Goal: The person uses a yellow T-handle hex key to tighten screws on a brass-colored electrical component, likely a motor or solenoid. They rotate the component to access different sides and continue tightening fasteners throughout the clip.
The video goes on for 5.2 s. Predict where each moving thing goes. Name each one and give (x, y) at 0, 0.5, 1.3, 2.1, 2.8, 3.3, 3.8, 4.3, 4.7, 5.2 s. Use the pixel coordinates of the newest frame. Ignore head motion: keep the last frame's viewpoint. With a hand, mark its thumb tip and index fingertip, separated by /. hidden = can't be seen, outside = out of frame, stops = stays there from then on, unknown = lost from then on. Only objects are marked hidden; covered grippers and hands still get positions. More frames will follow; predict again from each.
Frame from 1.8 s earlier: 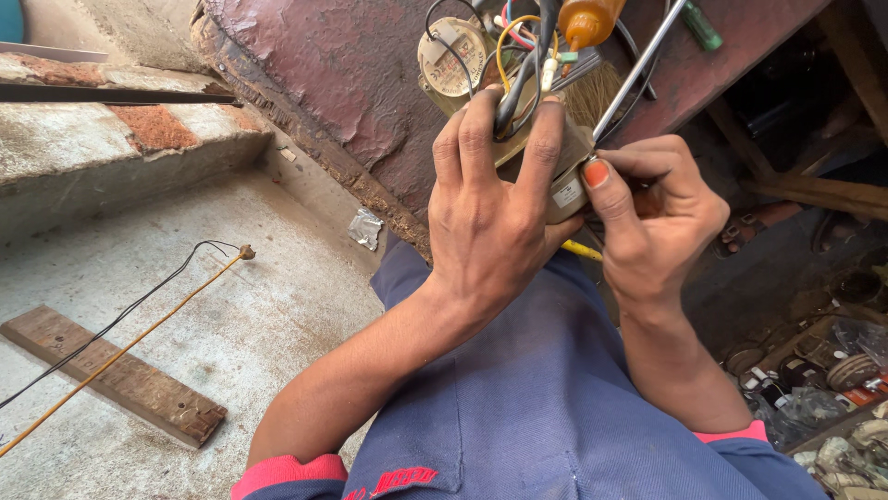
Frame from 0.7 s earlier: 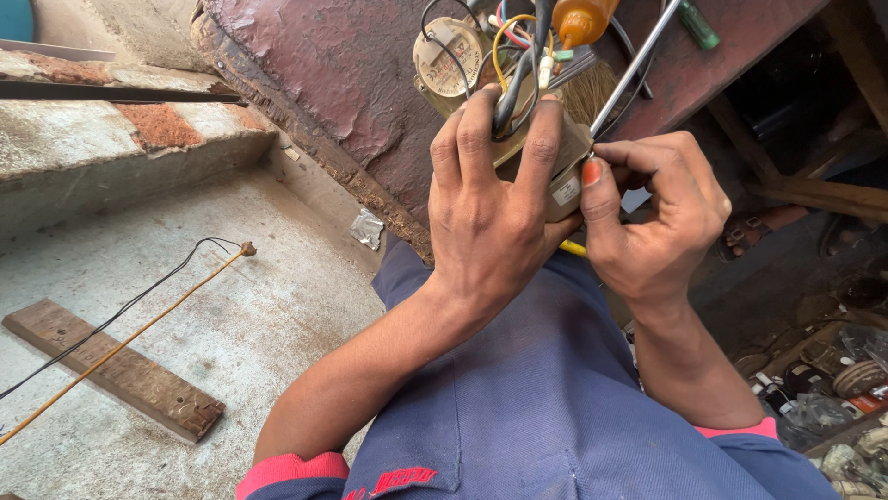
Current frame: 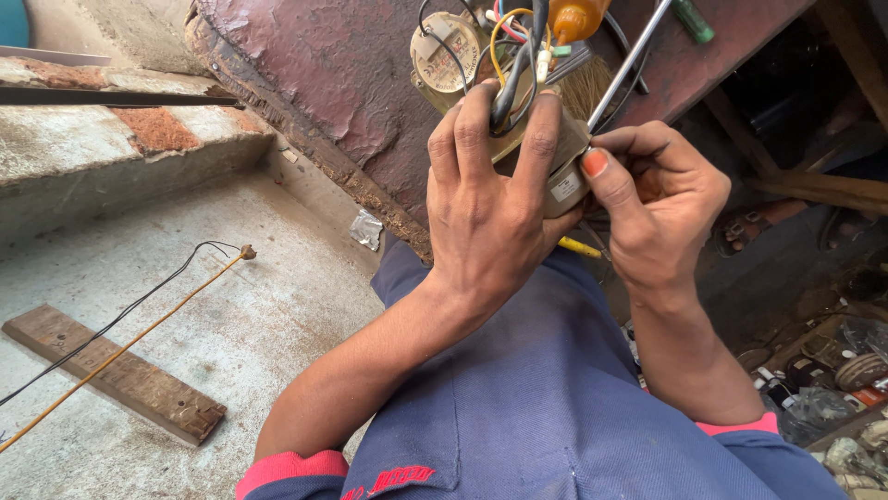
left hand: (582, 182)/(550, 97) (588, 193)/(549, 99) (580, 176)/(553, 103) (577, 205)/(562, 104) (576, 195)/(560, 104) (572, 193)/(558, 110) (580, 187)/(560, 116) (569, 202)/(561, 112) stops
right hand: (595, 152)/(597, 152) (603, 164)/(597, 156) (595, 157)/(602, 148) (599, 169)/(606, 152) (604, 167)/(607, 154) (598, 163)/(603, 158) (609, 186)/(608, 149) (594, 171)/(601, 155) (596, 171)/(603, 153) (602, 161)/(603, 165)

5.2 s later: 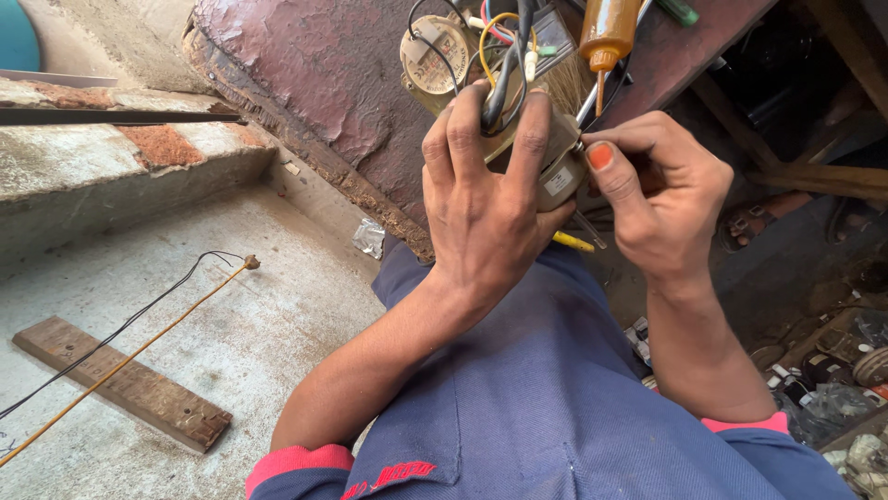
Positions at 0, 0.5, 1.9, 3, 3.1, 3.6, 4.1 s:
right hand: (589, 143)/(591, 148) (595, 147)/(593, 140) (592, 154)/(593, 150) (611, 179)/(595, 128) (606, 171)/(595, 118) (603, 165)/(581, 109) (603, 169)/(586, 111)

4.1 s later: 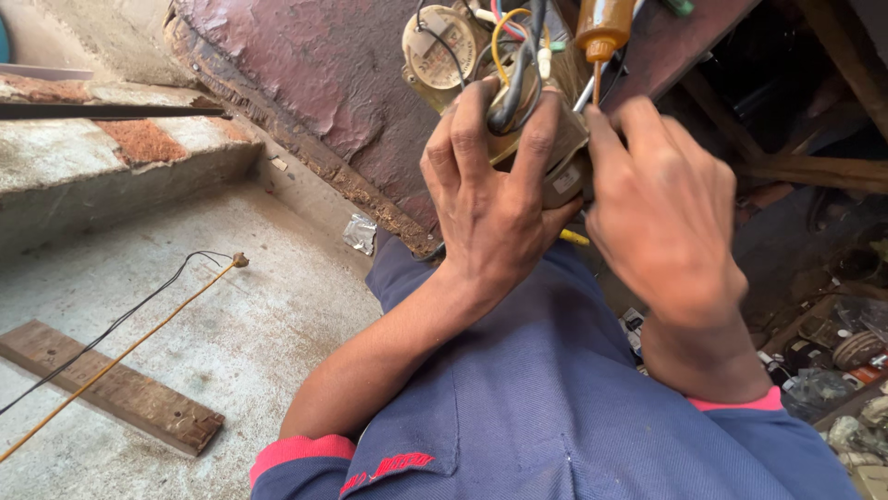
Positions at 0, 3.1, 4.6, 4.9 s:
left hand: (574, 184)/(553, 98) (587, 166)/(539, 70) (585, 187)/(558, 98) (589, 182)/(559, 99)
right hand: (605, 159)/(589, 102) outside (603, 151)/(613, 139) (603, 142)/(610, 133)

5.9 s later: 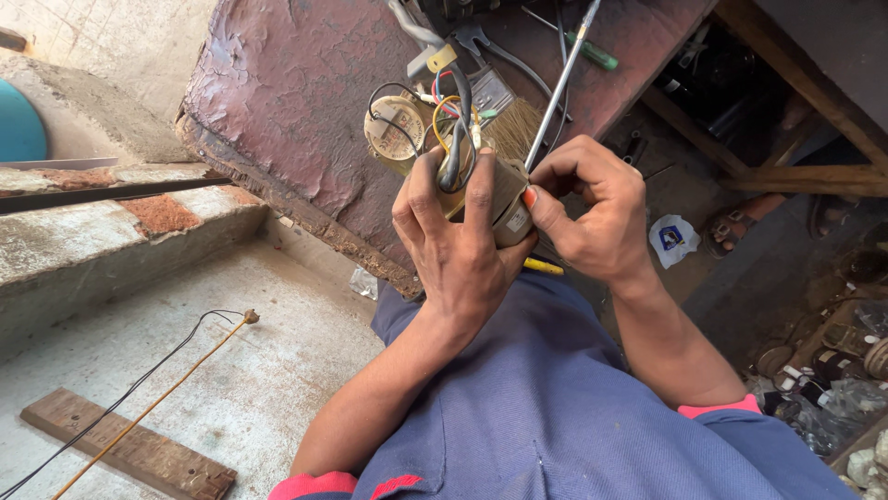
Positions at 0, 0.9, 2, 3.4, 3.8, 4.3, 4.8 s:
brass-colored electric motor with wires: (481, 192) (477, 193) (482, 190) (434, 179) (420, 180) (399, 167) (396, 174)
yellow T-handle wrench: (540, 136) (540, 136) (540, 136) (656, 213) (580, 286) (510, 307) (509, 324)
left hand: (529, 218)/(487, 154) (524, 218)/(478, 151) (533, 226)/(482, 153) (469, 208)/(392, 153) (454, 219)/(372, 174) (436, 214)/(352, 161) (434, 215)/(355, 161)
right hand: (527, 188)/(537, 181) (524, 191)/(532, 179) (563, 230)/(562, 213) (696, 301)/(684, 269) (647, 361)/(649, 329) (557, 382)/(562, 366) (552, 398)/(553, 389)

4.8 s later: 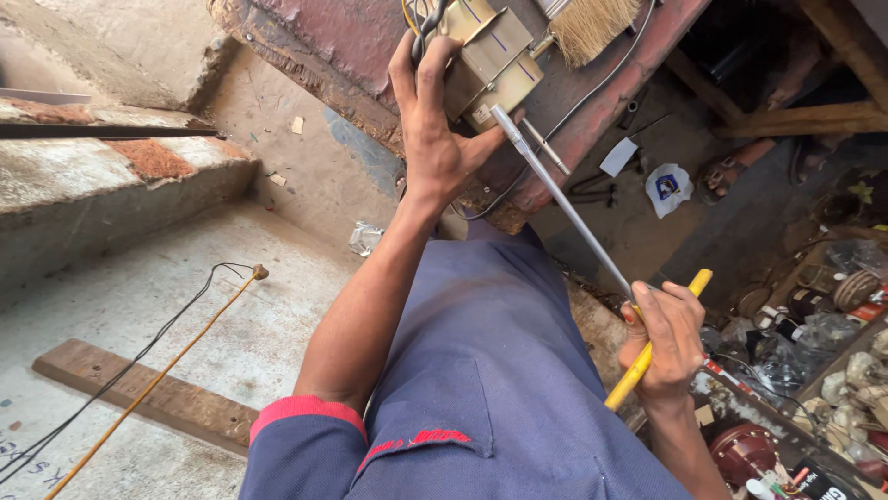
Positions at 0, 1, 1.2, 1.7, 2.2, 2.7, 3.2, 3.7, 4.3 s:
brass-colored electric motor with wires: (486, 58) (488, 55) (489, 52) (496, 56) (499, 56) (499, 55) (498, 62) (503, 55) (504, 56)
yellow T-handle wrench: (583, 231) (573, 216) (571, 215) (574, 218) (593, 214) (606, 220) (585, 226) (590, 216) (584, 223)
right hand: (630, 301)/(639, 284) (643, 291)/(650, 263) (645, 313)/(685, 275) (627, 312)/(732, 307) (659, 325)/(704, 281) (656, 308)/(701, 273) (628, 294)/(641, 272) (672, 291)/(644, 278) (636, 295)/(627, 273)

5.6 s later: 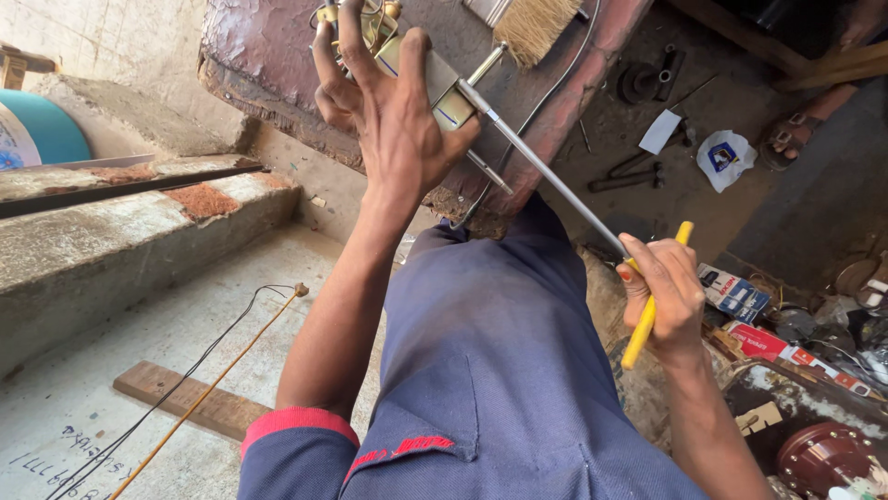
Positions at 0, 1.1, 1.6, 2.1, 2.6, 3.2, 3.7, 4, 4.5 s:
brass-colored electric motor with wires: (420, 76) (419, 81) (417, 84) (415, 76) (412, 88) (408, 94) (418, 78) (426, 72) (394, 105)
yellow T-handle wrench: (569, 196) (554, 194) (570, 241) (510, 225) (507, 228) (504, 218) (522, 250) (553, 289) (576, 263)
left hand: (471, 124)/(423, 41) (476, 115)/(423, 38) (404, 158)/(366, 108) (417, 148)/(359, 93) (406, 132)/(364, 96) (385, 91)/(368, 94) (409, 98)/(344, 83) (481, 113)/(446, 40) (464, 146)/(421, 91)
right hand: (621, 259)/(629, 236) (617, 260)/(601, 238) (639, 305)/(631, 276) (560, 288)/(560, 263) (540, 283)/(548, 259) (544, 283)/(552, 261) (571, 305)/(570, 281) (616, 349)/(608, 324) (638, 327)/(628, 301)

